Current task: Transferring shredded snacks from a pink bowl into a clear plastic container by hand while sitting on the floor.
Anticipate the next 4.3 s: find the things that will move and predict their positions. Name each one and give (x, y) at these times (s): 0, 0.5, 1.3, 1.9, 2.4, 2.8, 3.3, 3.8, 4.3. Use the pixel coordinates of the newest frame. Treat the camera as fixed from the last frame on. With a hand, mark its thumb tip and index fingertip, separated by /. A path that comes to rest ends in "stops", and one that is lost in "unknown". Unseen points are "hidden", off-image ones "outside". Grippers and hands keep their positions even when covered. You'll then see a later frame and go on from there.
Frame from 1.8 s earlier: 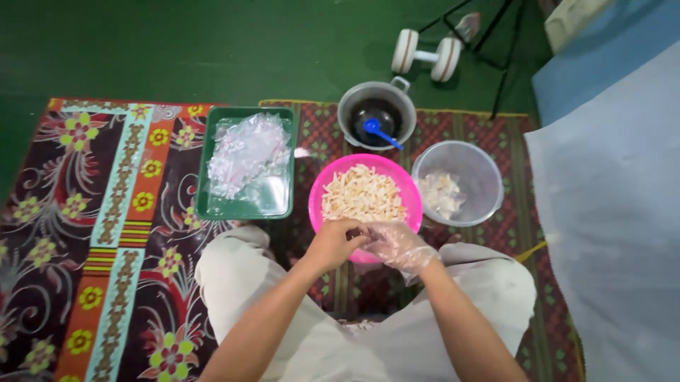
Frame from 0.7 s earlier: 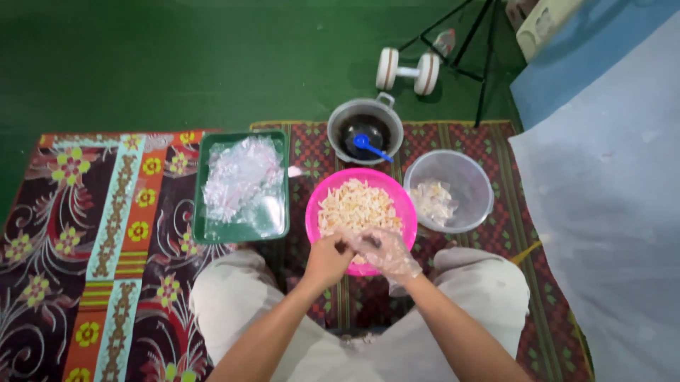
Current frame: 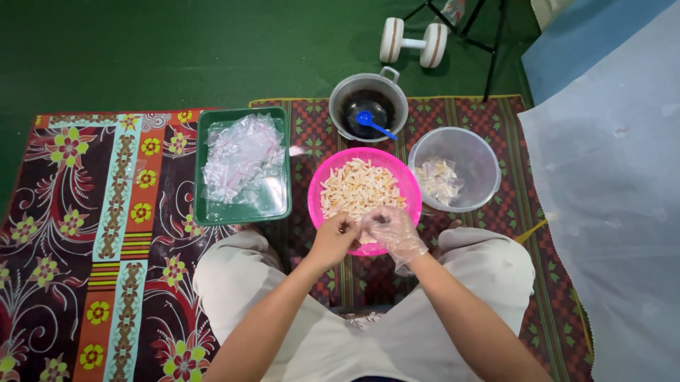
small clear plastic zip bag: (361, 230) (357, 227) (365, 239) (351, 232) (342, 219) (345, 220) (350, 222) (354, 224) (357, 224)
left hand: (357, 231)/(356, 232) (354, 233)/(351, 236) (351, 243)/(355, 242) (348, 233)/(344, 229) (342, 224)/(339, 222) (347, 240)/(346, 240) (346, 234)/(346, 231) (351, 227)/(347, 227) (351, 230)/(349, 230)
right hand: (362, 228)/(362, 222) (356, 230)/(358, 228) (372, 235)/(372, 231) (361, 242)/(361, 235) (383, 208)/(384, 206) (363, 189)/(376, 174) (365, 186)/(364, 185) (371, 206)/(372, 193) (364, 221)/(360, 210)

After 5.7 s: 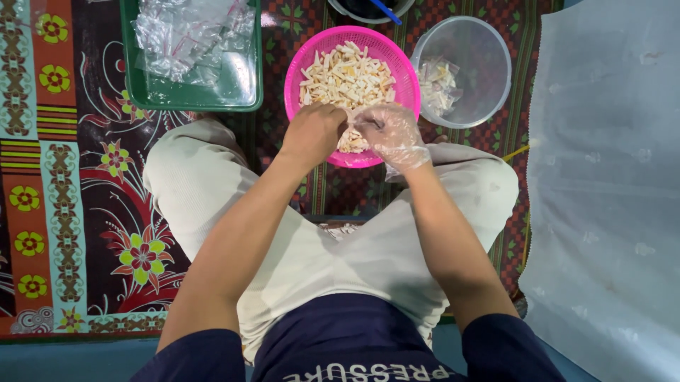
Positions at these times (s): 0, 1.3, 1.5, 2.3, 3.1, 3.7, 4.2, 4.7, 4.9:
small clear plastic zip bag: (352, 124) (353, 118) (354, 118) (351, 119) (347, 111) (350, 116) (384, 92) hidden hidden
left hand: (340, 124)/(341, 124) (343, 127)/(340, 128) (343, 128)/(340, 130) (342, 128)/(338, 128) (341, 110)/(346, 92) (341, 119)/(343, 116) (334, 130)/(332, 98) (316, 146)/(320, 127) (280, 132)/(273, 112)
right hand: (361, 128)/(357, 119) (357, 114)/(357, 113) (354, 112)/(357, 109) (355, 118)/(354, 111) (349, 116)/(350, 106) (349, 120)/(353, 108) (398, 92)/(400, 88) (407, 82)/(409, 89) (402, 84)/(408, 90)

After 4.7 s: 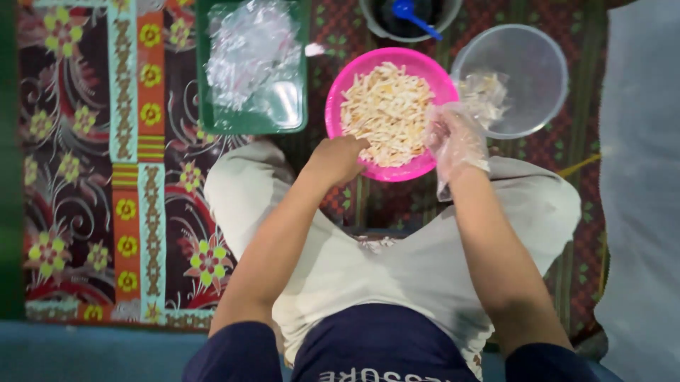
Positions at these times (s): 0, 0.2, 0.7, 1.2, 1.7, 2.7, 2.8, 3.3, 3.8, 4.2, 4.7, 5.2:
small clear plastic zip bag: hidden hidden hidden hidden (342, 121) (372, 128) (373, 126) (375, 148) (371, 143) (368, 136) (369, 153) (384, 163)
left hand: (358, 167)/(363, 148) (325, 154)/(321, 135) (264, 132)/(265, 116) (256, 129)/(255, 129) (330, 122)/(317, 97) (354, 117)/(357, 120) (356, 119)/(356, 121) (369, 144)/(373, 134) (361, 149)/(364, 145) (366, 154)/(365, 150) (365, 149)/(364, 144) (369, 159)/(371, 161)
right hand: (447, 104)/(448, 111) (441, 106)/(448, 111) (428, 101)/(432, 102) (426, 108)/(431, 104) (383, 128)/(390, 112) (388, 132)/(395, 125) (387, 133)/(398, 119) (378, 150)/(381, 128) (371, 145)/(378, 139) (373, 148)/(377, 140) (368, 154)/(382, 157) (392, 163)/(400, 159)

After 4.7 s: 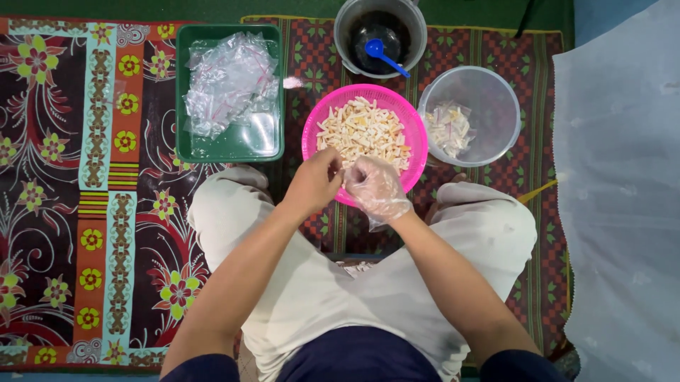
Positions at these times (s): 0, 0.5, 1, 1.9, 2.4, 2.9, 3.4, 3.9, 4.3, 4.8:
small clear plastic zip bag: (344, 178) (359, 188) (341, 165) (357, 176) (335, 164) (336, 168) (339, 169) (339, 155) (347, 154) (342, 162)
pinch of pale snack sticks: hidden hidden hidden hidden hidden hidden hidden (357, 138) (345, 148) hidden
left hand: (340, 175)/(339, 170) (344, 184)/(346, 185) (342, 165)/(338, 162) (346, 183)/(344, 181) (334, 166)/(331, 167) (332, 171)/(331, 170) (335, 169)/(333, 168) (337, 156)/(333, 157) (341, 160)/(337, 163) (334, 162)/(332, 159)
right hand: (343, 179)/(356, 181) (366, 187)/(374, 183) (349, 181)/(349, 164) (363, 177)/(365, 171) (389, 153)/(393, 141) (382, 145)/(388, 137) (373, 144)/(379, 145) (360, 140)/(364, 135) (353, 151)/(353, 144) (386, 155)/(387, 155)

